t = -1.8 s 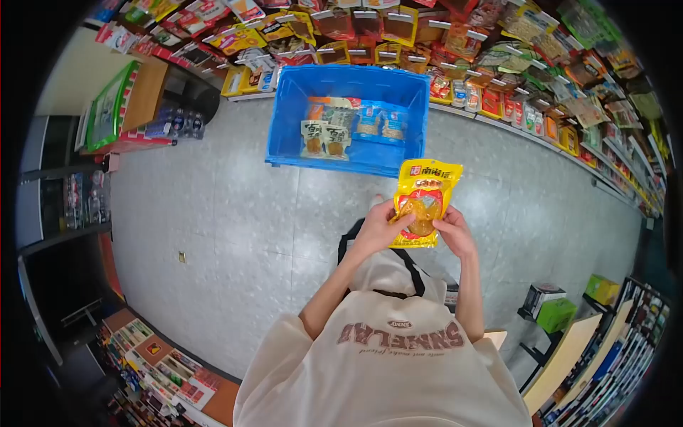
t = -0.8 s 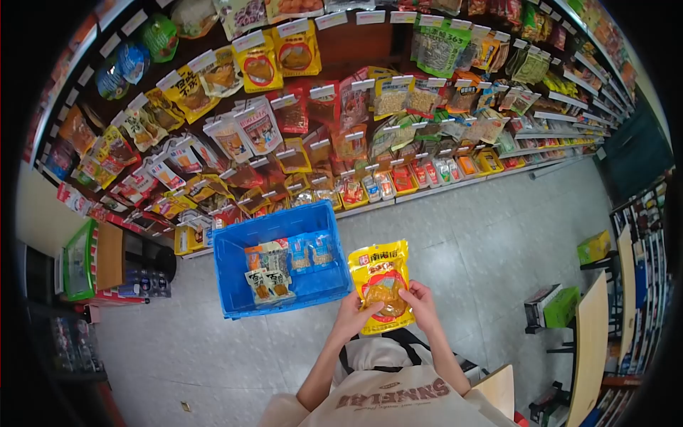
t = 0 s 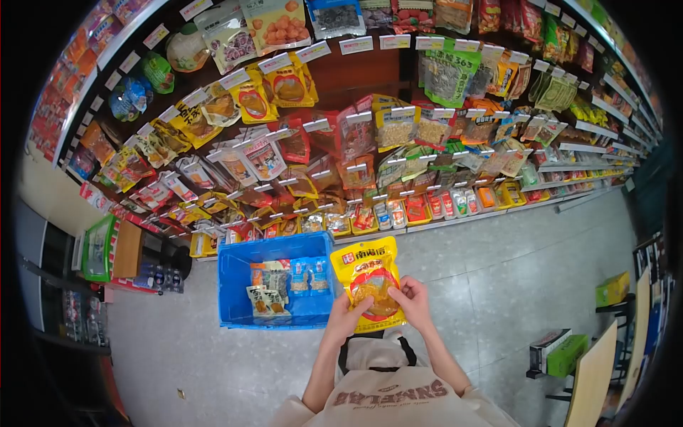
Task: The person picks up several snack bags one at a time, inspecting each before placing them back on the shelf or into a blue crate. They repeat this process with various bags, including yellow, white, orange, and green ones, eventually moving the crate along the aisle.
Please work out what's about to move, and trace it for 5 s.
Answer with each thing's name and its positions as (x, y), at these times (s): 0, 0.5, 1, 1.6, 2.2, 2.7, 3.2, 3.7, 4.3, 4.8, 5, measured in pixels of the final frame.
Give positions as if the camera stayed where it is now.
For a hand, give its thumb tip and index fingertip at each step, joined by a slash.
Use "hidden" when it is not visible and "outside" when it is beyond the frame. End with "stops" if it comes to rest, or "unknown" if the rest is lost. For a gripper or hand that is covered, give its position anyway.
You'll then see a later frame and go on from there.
yellow snack bag with red circle: (369, 284) (328, 226) (280, 172) (274, 125) (268, 124) (247, 131) (237, 126) (238, 125) (249, 127) (248, 122) (252, 129)
left hand: (371, 300)/(370, 290) (326, 236)/(326, 229) (277, 181)/(278, 177) (271, 129)/(271, 130) (264, 126)/(265, 127) (243, 131)/(245, 135) (235, 126)/(237, 129) (239, 126)/(242, 128) (241, 125)/(245, 129) (242, 120)/(245, 125) (244, 127)/(248, 131)
right hand: (389, 290)/(395, 293) (349, 230)/(355, 232) (299, 124)/(295, 117) (289, 77)/(287, 69) (277, 88)/(275, 76) (250, 99)/(252, 76) (243, 96)/(241, 74) (245, 99)/(241, 76) (260, 88)/(241, 70) (260, 90)/(243, 72) (263, 96)/(249, 80)

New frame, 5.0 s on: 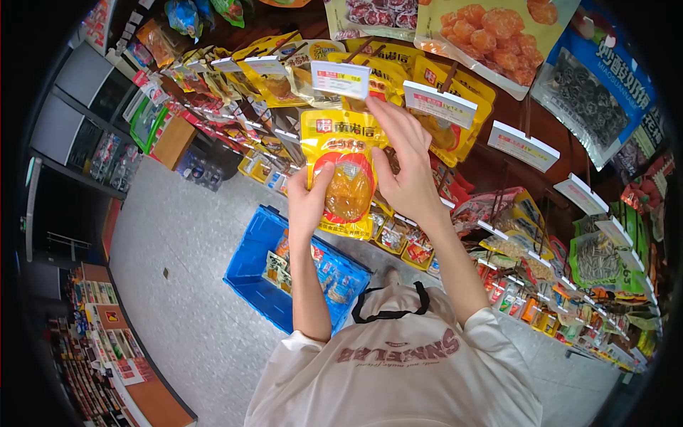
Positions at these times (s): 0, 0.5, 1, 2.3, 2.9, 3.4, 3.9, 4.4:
yellow snack bag with red circle: (343, 171) (347, 192) (350, 258) (312, 320) (323, 171) (323, 114) (342, 116) (359, 119)
left hand: (330, 164)/(336, 167) (332, 186)/(339, 187) (346, 271)/(345, 255) (309, 339)/(307, 316) (313, 198)/(316, 180) (319, 163)/(321, 140) (324, 152)/(328, 129) (342, 131)/(347, 119)
right hand: (385, 148)/(372, 102) (416, 157)/(430, 126) (379, 270)/(372, 261) (344, 325)/(346, 302) (360, 136)/(376, 106) (339, 148)/(338, 100) (340, 150)/(343, 102) (380, 147)/(392, 119)

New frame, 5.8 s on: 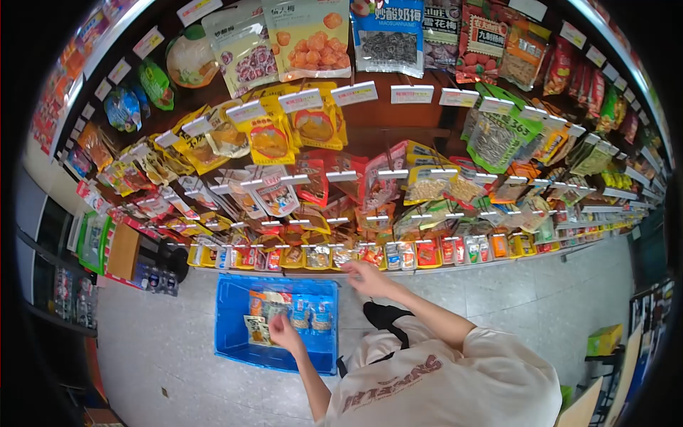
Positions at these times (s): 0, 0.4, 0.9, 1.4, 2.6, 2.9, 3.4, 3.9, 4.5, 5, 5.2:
cream snack bag with black lettering: (272, 336) (272, 336) (272, 336) (272, 336) (262, 335) (259, 341) (314, 373) (367, 373) (353, 209) (348, 144) (354, 135)
left hand: (282, 316)/(279, 315) (332, 392)/(330, 389) (354, 420)/(352, 421) outside (250, 333)/(250, 331) (249, 341)/(253, 334) (312, 384)/(313, 373) (370, 391)/(367, 376) (356, 228)/(356, 217) (348, 160)/(348, 152) (353, 151)/(352, 141)
right hand: (349, 279)/(344, 268) (380, 333)/(377, 326) (392, 377)/(388, 367) (424, 385)/(428, 371) (271, 335)/(274, 338) (273, 329)/(275, 331) (331, 385)/(327, 374) (384, 383)/(378, 376) (377, 216)/(378, 192) (364, 127)/(375, 92) (363, 127)/(370, 85)

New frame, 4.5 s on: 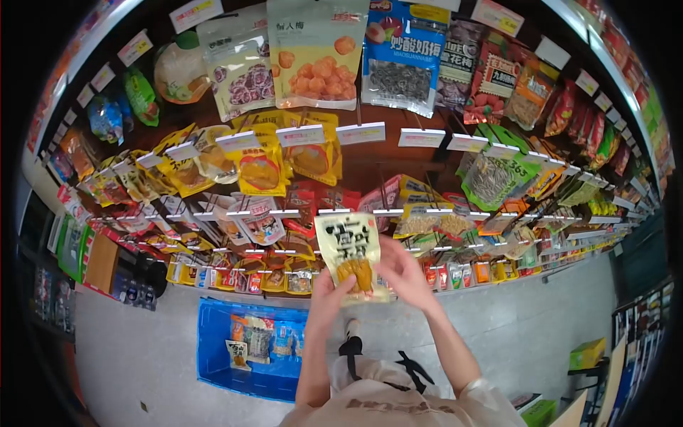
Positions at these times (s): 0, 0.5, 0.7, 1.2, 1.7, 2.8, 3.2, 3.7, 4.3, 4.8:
cream snack bag with black lettering: (351, 256) (350, 192) (358, 182) (359, 177) (361, 174) (361, 157) stops
left hand: (354, 277)/(354, 264) (348, 205)/(348, 194) (355, 197)/(354, 184) (357, 186)/(358, 179) (358, 183)/(357, 174) (356, 173)/(347, 165) (336, 164)/(329, 152) (334, 156)/(310, 145) (321, 165)/(307, 151) (320, 166)/(310, 158)
right hand: (377, 266)/(378, 239) (371, 173)/(384, 134) (371, 175)/(381, 127) (365, 178)/(374, 140) (364, 179)/(376, 145) (367, 177)/(363, 156) (367, 172)/(367, 151) (366, 178)/(373, 151) stops

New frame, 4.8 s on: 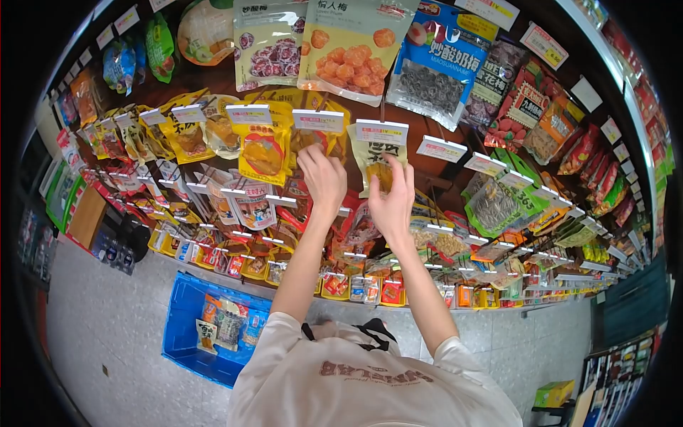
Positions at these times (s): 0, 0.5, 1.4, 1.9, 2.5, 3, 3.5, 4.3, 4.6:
cream snack bag with black lettering: (379, 159) (376, 158) (366, 150) (372, 149) (373, 151) (372, 153) (374, 152) (373, 153) (369, 148)
left hand: (329, 158)/(321, 148) (333, 161)/(328, 158) (330, 153)/(308, 139) (345, 163)/(327, 152) (343, 159)/(336, 154) (338, 159)/(335, 159) (348, 164)/(345, 162) (327, 159)/(313, 149) (329, 155)/(303, 138)
right hand: (379, 178)/(388, 158) (374, 180)/(383, 157) (370, 168)/(377, 145) (368, 180)/(376, 149) (368, 185)/(372, 156) (367, 183)/(372, 158) (367, 180)/(368, 157) (363, 181)/(367, 160) (367, 176)/(376, 158)

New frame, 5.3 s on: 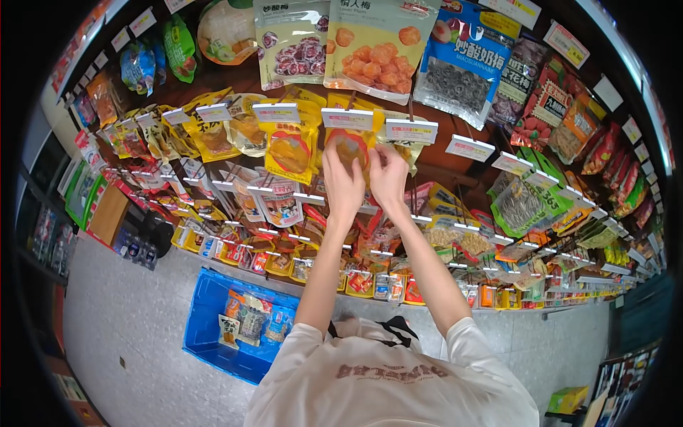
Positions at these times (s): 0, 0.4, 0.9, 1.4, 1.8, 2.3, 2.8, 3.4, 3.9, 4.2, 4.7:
cream snack bag with black lettering: (228, 331) (228, 331) (228, 331) (228, 331) (228, 331) (228, 331) (228, 331) (230, 328) (226, 330) (244, 346) (333, 422)
left hand: (356, 160)/(334, 139) (360, 163)/(335, 142) (348, 203)/(336, 187) (306, 320)/(302, 314) (284, 399)/(278, 395) outside (214, 388)/(211, 384) (228, 328)/(229, 327) (216, 330)/(215, 329) (234, 347)/(228, 340) outside/(330, 423)
right hand: (374, 151)/(374, 150) (377, 153)/(377, 151) (403, 178)/(404, 171) (388, 254)/(389, 246) (365, 367)/(364, 361) (326, 408)/(327, 401) (263, 387)/(265, 384) (235, 327)/(237, 328) (236, 332)/(235, 330) (260, 347)/(261, 345) (354, 412)/(356, 408)

